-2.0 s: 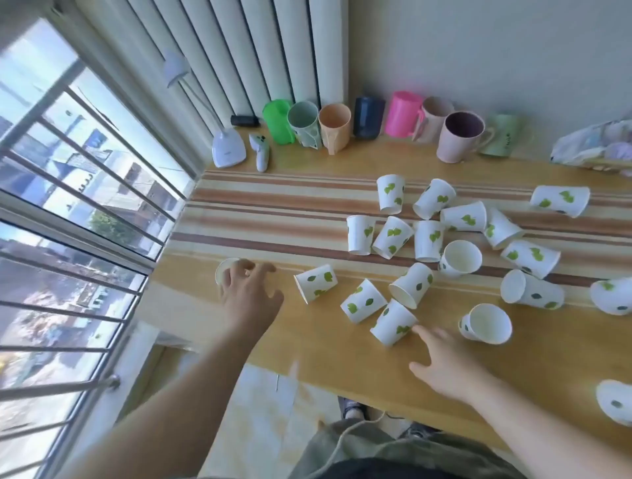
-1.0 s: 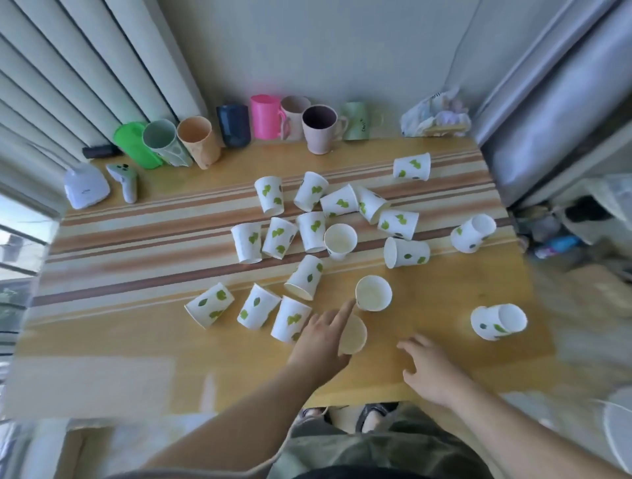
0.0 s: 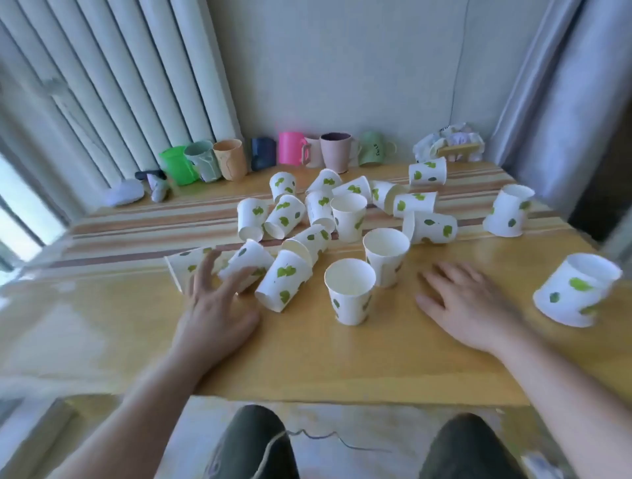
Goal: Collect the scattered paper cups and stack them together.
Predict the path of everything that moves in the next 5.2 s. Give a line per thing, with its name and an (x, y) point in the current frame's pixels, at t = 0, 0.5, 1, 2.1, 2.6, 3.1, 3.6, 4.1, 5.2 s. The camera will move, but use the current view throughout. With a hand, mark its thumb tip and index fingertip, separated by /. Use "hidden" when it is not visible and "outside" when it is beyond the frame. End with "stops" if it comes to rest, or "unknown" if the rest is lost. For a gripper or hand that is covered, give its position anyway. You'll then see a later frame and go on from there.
white leaf-print paper cup: (350, 291) (350, 291) (347, 269) (361, 270) (350, 261) (350, 262) (344, 256) (357, 248) (359, 244)
white leaf-print paper cup: (385, 256) (385, 256) (392, 240) hidden hidden hidden hidden hidden hidden
white leaf-print paper cup: (431, 228) (431, 228) (431, 228) (418, 232) (404, 221) (371, 224) hidden hidden hidden
left hand: (259, 312)/(255, 273) (364, 325)/(311, 252) (368, 293)/(338, 263) (375, 292)/(358, 261) (359, 281)/(343, 260) (367, 279)/(346, 252) (364, 288)/(339, 253) (303, 281)/(285, 242) (327, 276)/(313, 229)
right hand: (417, 290)/(421, 269) (403, 300)/(434, 240) (366, 257)/(398, 212) (424, 248)/(424, 211) (394, 217)/(396, 213) (362, 232)/(360, 212) (339, 278)/(339, 245) (345, 272)/(354, 237) (349, 270)/(361, 238)

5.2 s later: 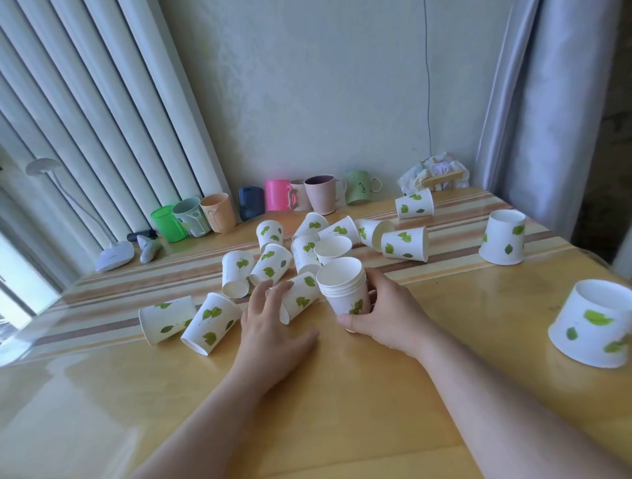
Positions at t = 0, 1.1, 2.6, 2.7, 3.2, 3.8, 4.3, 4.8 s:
white leaf-print paper cup: (345, 292) (352, 297) (348, 304) (347, 302) (340, 292) (343, 291) (345, 298) (295, 281)
white leaf-print paper cup: (298, 295) (322, 260) hidden hidden hidden hidden hidden hidden
white leaf-print paper cup: (210, 323) (210, 323) (318, 269) (328, 270) hidden hidden hidden hidden
white leaf-print paper cup: (167, 319) (167, 319) (167, 319) (167, 319) (176, 318) (294, 250) (319, 255) hidden
left hand: (316, 331)/(296, 279) (336, 278)/(301, 231) (349, 278)/(304, 227) (348, 287)/(295, 231) (191, 334)/(166, 289) (314, 246)/(295, 218) (348, 279)/(329, 195) (312, 309)/(298, 284)
right hand: (337, 323)/(348, 285) (340, 320)/(346, 276) (336, 325)/(338, 281) (336, 324)/(340, 282) (337, 324)/(340, 285) (337, 324)/(341, 281) (337, 324)/(339, 284) (347, 313)/(331, 282)

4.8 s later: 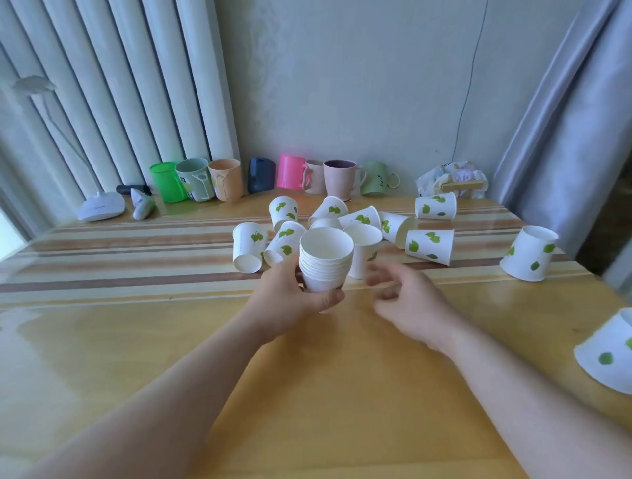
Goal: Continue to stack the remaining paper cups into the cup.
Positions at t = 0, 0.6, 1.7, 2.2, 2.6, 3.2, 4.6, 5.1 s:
white leaf-print paper cup: (325, 265) (312, 260) (314, 258) (313, 261) (314, 261) (318, 259) (318, 258) (324, 260)
white leaf-print paper cup: (363, 249) (371, 235) hidden hidden hidden hidden hidden hidden
white leaf-print paper cup: (325, 224) (325, 224) (321, 226) (333, 228) (380, 198) (330, 234) hidden hidden
white leaf-print paper cup: (249, 246) (249, 246) (249, 246) (249, 246) (249, 246) (249, 246) (254, 190) (308, 222)
left hand: (342, 297)/(326, 268) (318, 287)/(312, 258) (321, 288)/(310, 257) (328, 285)/(315, 266) (328, 285)/(314, 265) (328, 290)/(316, 263) (269, 194)/(230, 179) (319, 225)/(291, 185)
right hand: (371, 306)/(361, 271) (353, 241)/(387, 218) (335, 248)/(346, 234) (325, 248)/(332, 236) (359, 213)/(361, 206) (318, 280)/(317, 249) (311, 289)/(319, 256) (310, 285)/(323, 250)

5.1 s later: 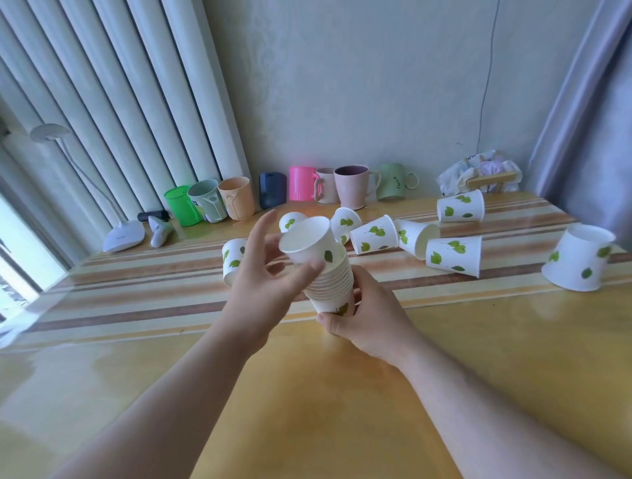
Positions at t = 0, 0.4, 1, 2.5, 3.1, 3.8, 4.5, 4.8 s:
white leaf-print paper cup: (331, 286) (330, 267) (347, 268) (357, 267) (368, 271) (374, 279) (360, 265) (361, 267)
white leaf-print paper cup: (234, 260) (234, 250) (283, 202) hidden hidden hidden hidden hidden
white leaf-print paper cup: (454, 255) (454, 255) (454, 255) (456, 256) (475, 236) (428, 241) hidden hidden
left hand: (316, 255)/(284, 211) (251, 245)/(221, 231) (291, 197)/(258, 189) (364, 307)/(349, 272) (367, 312)/(352, 256) (368, 317)/(359, 264) (370, 311)/(353, 267) (370, 312)/(353, 271)
right hand: (317, 315)/(329, 275) (325, 303)/(336, 270) (332, 298)/(349, 275) (463, 282)/(469, 241) (488, 228)/(480, 228) (422, 250)/(439, 215) (395, 268)/(396, 232) (421, 249)/(422, 222)

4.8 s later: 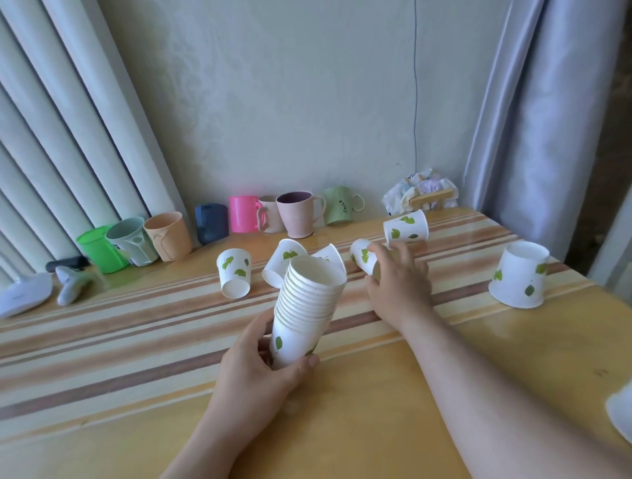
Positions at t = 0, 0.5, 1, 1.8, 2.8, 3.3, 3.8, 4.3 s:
white leaf-print paper cup: (304, 312) (277, 308) (274, 298) (270, 297) (269, 299) (262, 292) (252, 290) (272, 292)
white leaf-print paper cup: (367, 257) (338, 231) (296, 262) hidden hidden hidden hidden hidden
white leaf-print paper cup: (331, 258) (331, 258) (331, 258) (329, 260) (302, 228) hidden hidden hidden
white leaf-print paper cup: (282, 262) (282, 262) (282, 262) (282, 262) hidden hidden (302, 247) (357, 234)
left hand: (317, 366)/(296, 317) (281, 349)/(261, 303) (281, 342)/(254, 298) (276, 338)/(251, 297) (281, 334)/(253, 298) (279, 333)/(249, 304) (274, 330)/(242, 306) (283, 336)/(252, 305)
right hand: (372, 277)/(370, 249) (354, 219)/(347, 217) (322, 245)/(318, 235) (333, 278)/(326, 243) (291, 242)/(294, 208) (290, 242)/(318, 230) (289, 253)/(308, 250) (358, 231)/(367, 219)

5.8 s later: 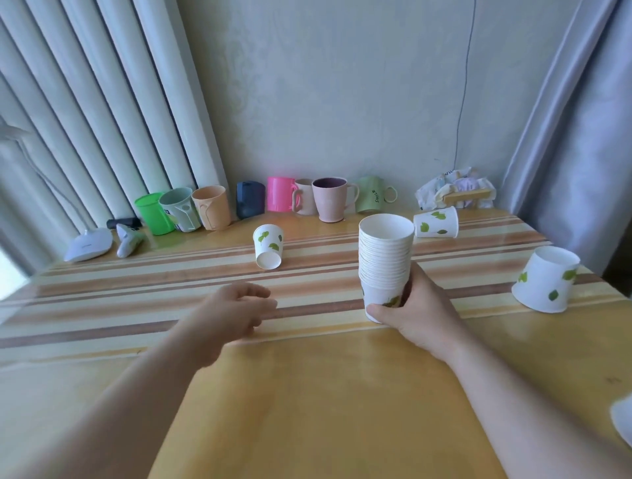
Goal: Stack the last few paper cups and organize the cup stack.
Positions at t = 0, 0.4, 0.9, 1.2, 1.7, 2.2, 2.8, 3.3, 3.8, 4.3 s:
white leaf-print paper cup: (385, 267) (384, 263) (384, 264) (385, 270) (378, 262) (301, 257) (316, 254) (319, 258) (330, 266) (332, 273)
white leaf-print paper cup: (268, 246) (271, 246) (311, 199) (373, 193) hidden hidden hidden hidden hidden hidden
white leaf-print paper cup: (436, 223) (436, 223) (436, 223) (436, 223) (436, 223) (436, 223) (433, 222) (402, 245) (431, 244) (377, 212)
left hand: (275, 307)/(272, 300) (279, 225)/(231, 224) (325, 203)/(316, 201) (393, 225)/(378, 197) (394, 294)/(373, 245) (329, 298)/(308, 276) (332, 299)/(309, 289) (332, 300)/(314, 290) (333, 317)/(324, 283) (333, 320)/(325, 288)
right hand: (369, 310)/(386, 281) (369, 310)/(386, 278) (368, 311)/(386, 279) (369, 309)/(386, 276) (362, 314)/(379, 275) (373, 309)/(378, 270) (434, 221)/(461, 217) (408, 236)/(408, 239) (425, 234)/(437, 231) (361, 224)/(370, 199)

